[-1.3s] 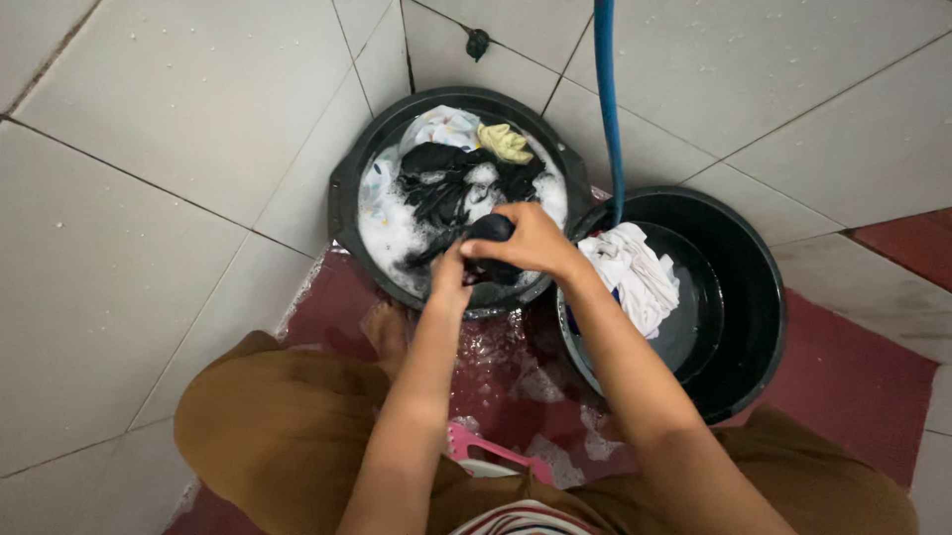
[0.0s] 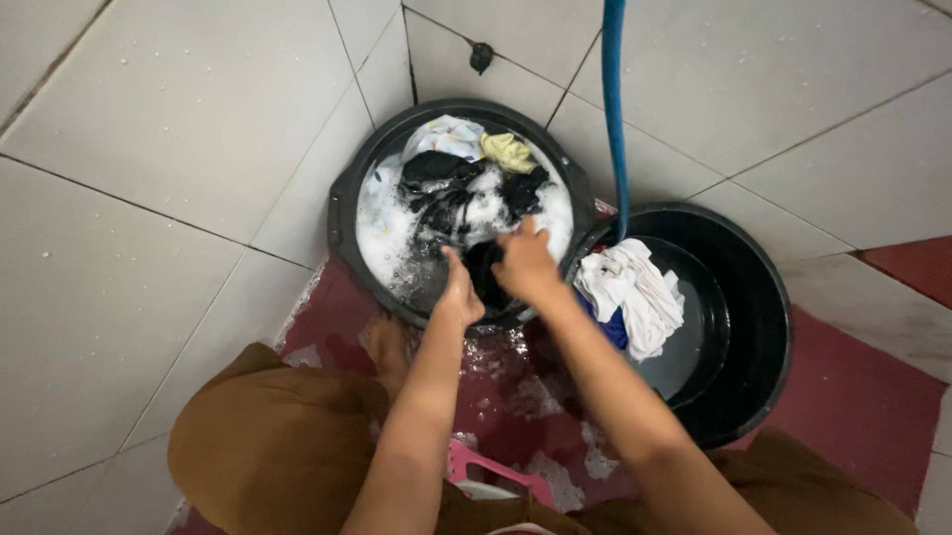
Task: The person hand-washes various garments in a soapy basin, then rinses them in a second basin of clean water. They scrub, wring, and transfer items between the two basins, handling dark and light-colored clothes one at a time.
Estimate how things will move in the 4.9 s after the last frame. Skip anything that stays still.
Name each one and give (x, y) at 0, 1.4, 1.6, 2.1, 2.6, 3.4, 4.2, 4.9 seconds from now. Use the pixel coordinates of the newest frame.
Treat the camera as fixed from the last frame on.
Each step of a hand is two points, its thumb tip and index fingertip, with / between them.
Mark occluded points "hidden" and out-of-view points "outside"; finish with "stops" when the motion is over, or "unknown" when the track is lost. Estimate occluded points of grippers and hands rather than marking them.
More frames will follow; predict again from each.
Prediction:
small black garment: (485, 270) (551, 272) (552, 291) (527, 308) (541, 286) (651, 299) stops
blue and gray underwear: hidden hidden hidden hidden hidden hidden (514, 268) (497, 253)
left hand: (446, 245)/(487, 264) (536, 243)/(573, 253) (526, 264)/(569, 279) (545, 331)/(543, 331) (551, 322)/(538, 313) (479, 289)/(486, 287) (467, 264)/(465, 266) (434, 256)/(436, 227)
right hand: (500, 271)/(499, 243) (585, 250)/(560, 234) (574, 283)/(558, 250) (496, 265)/(502, 266) (523, 280)/(530, 273) (506, 299)/(513, 269) (534, 258)/(547, 253) (565, 230)/(561, 207)

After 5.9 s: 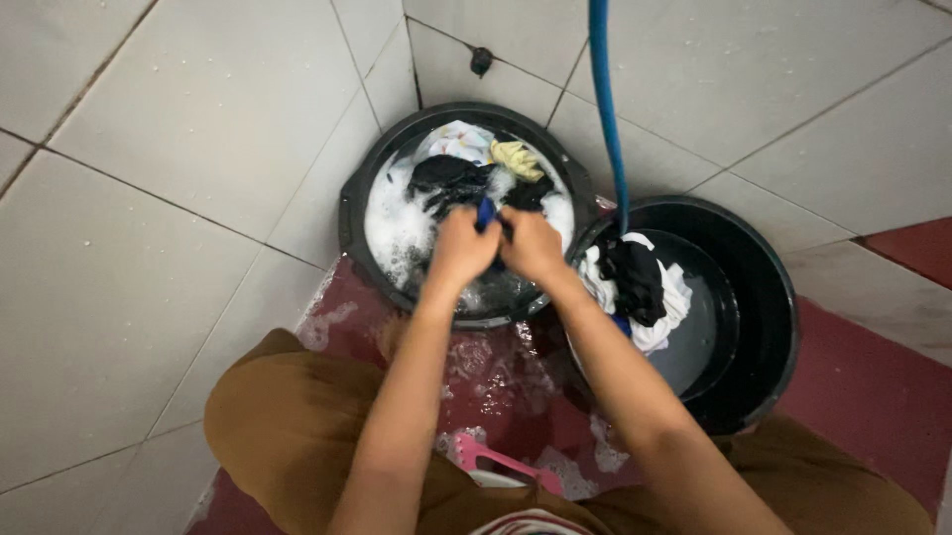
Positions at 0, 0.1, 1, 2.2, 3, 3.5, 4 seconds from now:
blue and gray underwear: (488, 220) (480, 242) (534, 253) (529, 282) (578, 287) (613, 291) (613, 291)
left hand: (498, 225)/(485, 229) (491, 252)/(445, 230) (511, 247)/(534, 251) (535, 318)/(529, 318) (515, 272)/(501, 262) (459, 279)/(456, 283) (473, 234)/(480, 239)
right hand: (499, 236)/(500, 221) (490, 256)/(491, 241) (525, 214)/(532, 218) (523, 271)/(526, 271) (580, 263)/(606, 237) (475, 307)/(475, 288) (533, 191)/(529, 207)

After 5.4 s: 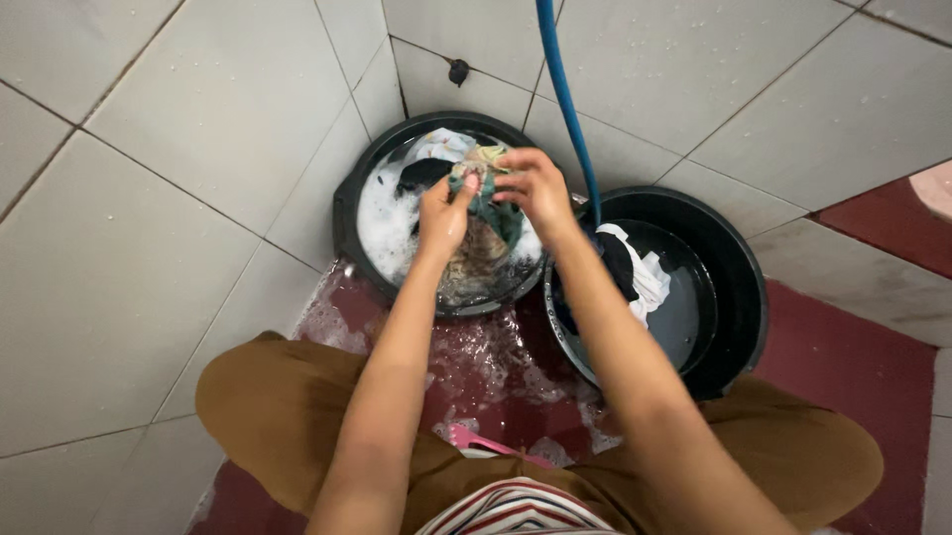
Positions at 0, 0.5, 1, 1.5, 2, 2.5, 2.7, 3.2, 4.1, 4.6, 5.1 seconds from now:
green and floral garment: (482, 220) (466, 212) (460, 251) (455, 273) (489, 165) (470, 264) (468, 262) (497, 190) (517, 225) (498, 243) (510, 247)
left hand: (475, 176)/(479, 177) (430, 166)/(385, 148) (442, 288)/(425, 244) (419, 266)/(413, 266) (459, 149)/(470, 149) (454, 296)/(458, 280) (452, 272)/(440, 273) (473, 148)/(422, 131) (486, 215)/(512, 203) (511, 277)/(513, 274) (513, 298)/(505, 291)
right hand: (519, 176)/(506, 170) (520, 208)/(526, 168) (485, 285)/(472, 246) (497, 277)/(494, 276) (533, 149)/(505, 141) (482, 288)/(478, 266) (491, 268)/(489, 266) (491, 201)/(485, 178) (558, 228)/(499, 214) (476, 219)/(482, 214) (497, 253)/(502, 252)

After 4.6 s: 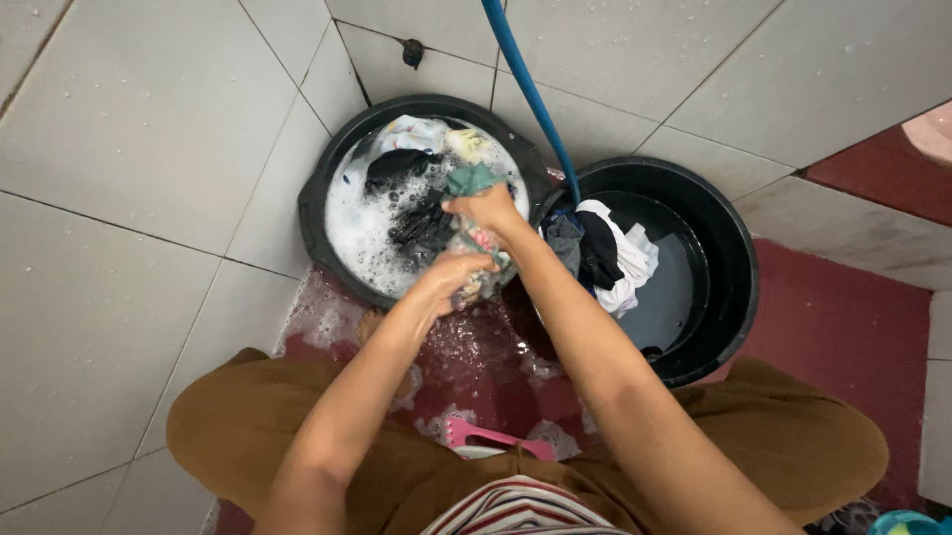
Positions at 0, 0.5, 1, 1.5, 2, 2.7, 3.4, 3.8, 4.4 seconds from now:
green and floral garment: (474, 235) (489, 237) (601, 216) (591, 258) stops
large black garment: (421, 223) (421, 223) (421, 223) (421, 223) (445, 219) (460, 199) (444, 223) (449, 206) (447, 202)
left hand: (492, 266)/(494, 262) (496, 286)/(487, 279) (561, 260)/(537, 233) (496, 263)/(483, 250) (439, 259)/(442, 269) (431, 189)/(436, 189) (384, 173)/(361, 182) (333, 188)/(336, 181) (326, 154)/(351, 165)
right hand: (450, 206)/(456, 199) (475, 239)/(481, 238) (557, 224)/(598, 204) (519, 224)/(524, 198) (464, 284)/(477, 272) (479, 171)/(496, 182) (473, 197)/(481, 196) (516, 154)/(518, 156) (564, 85)/(548, 105)

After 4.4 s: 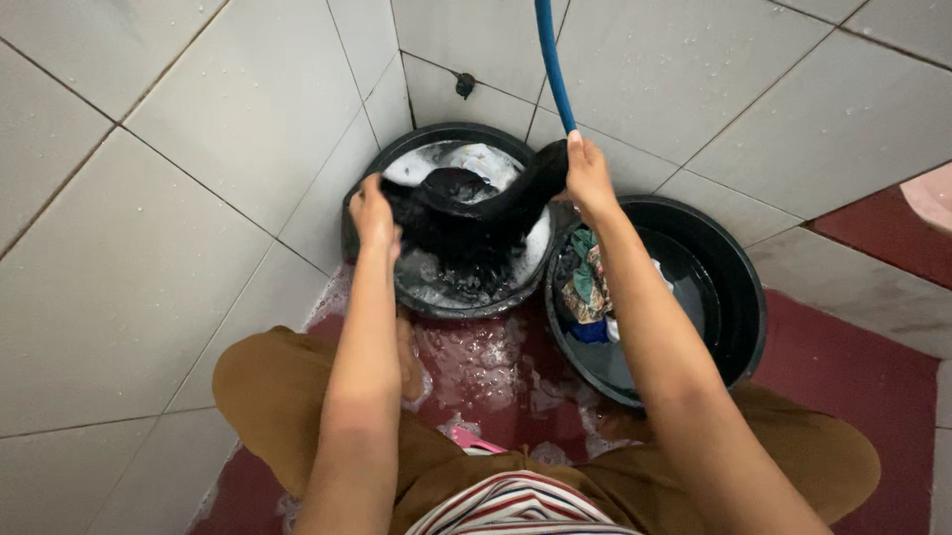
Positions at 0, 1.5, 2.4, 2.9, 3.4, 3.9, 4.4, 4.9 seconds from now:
large black garment: (469, 223) (468, 279) (484, 91) (455, 286) (468, 179) (480, 127) (473, 205) (491, 225)
left hand: (374, 172)/(391, 184) (435, 288)/(435, 260) (462, 57)/(468, 56) (447, 318)/(451, 291) (477, 169)/(464, 145) (460, 39)/(451, 35) (433, 206)/(489, 209) (446, 248)/(498, 239)
right hand: (574, 134)/(561, 151) (512, 296)/(507, 274) (531, 41)/outside (483, 326)/(474, 295) (487, 177)/(491, 134) (505, 198)/(509, 186) (480, 212)/(483, 175) (534, 169)/(526, 128)

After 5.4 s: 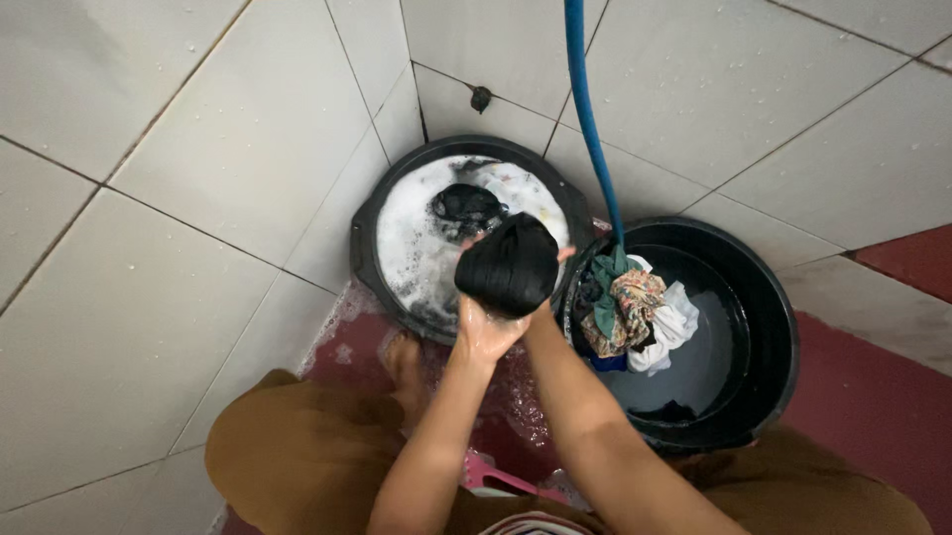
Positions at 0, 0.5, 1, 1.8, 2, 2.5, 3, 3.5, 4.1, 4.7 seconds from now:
large black garment: (509, 266) (525, 228) (513, 254) (622, 255) (634, 261) (628, 267) (614, 268) stops
black garment: (466, 204) (466, 204) (466, 204) (466, 204) (466, 204) (466, 204) (466, 204) (466, 204) (495, 251) (498, 253)
left hand: (469, 262)/(510, 246) (538, 268)/(519, 231) (537, 284)/(483, 247) (602, 286)/(582, 262) (610, 295)/(588, 272) (595, 297)/(582, 277) (495, 287)/(485, 275) (462, 295)/(417, 283) (468, 238)/(459, 254) (485, 258)/(491, 254)
right hand: (541, 241)/(508, 241) (505, 153)/(508, 156) (482, 215)/(500, 191) (593, 274)/(606, 258) (607, 286)/(618, 268) (599, 287)/(613, 271) (501, 282)/(495, 261) (473, 303)/(477, 298) (508, 217)/(507, 230) (524, 249)/(522, 226)

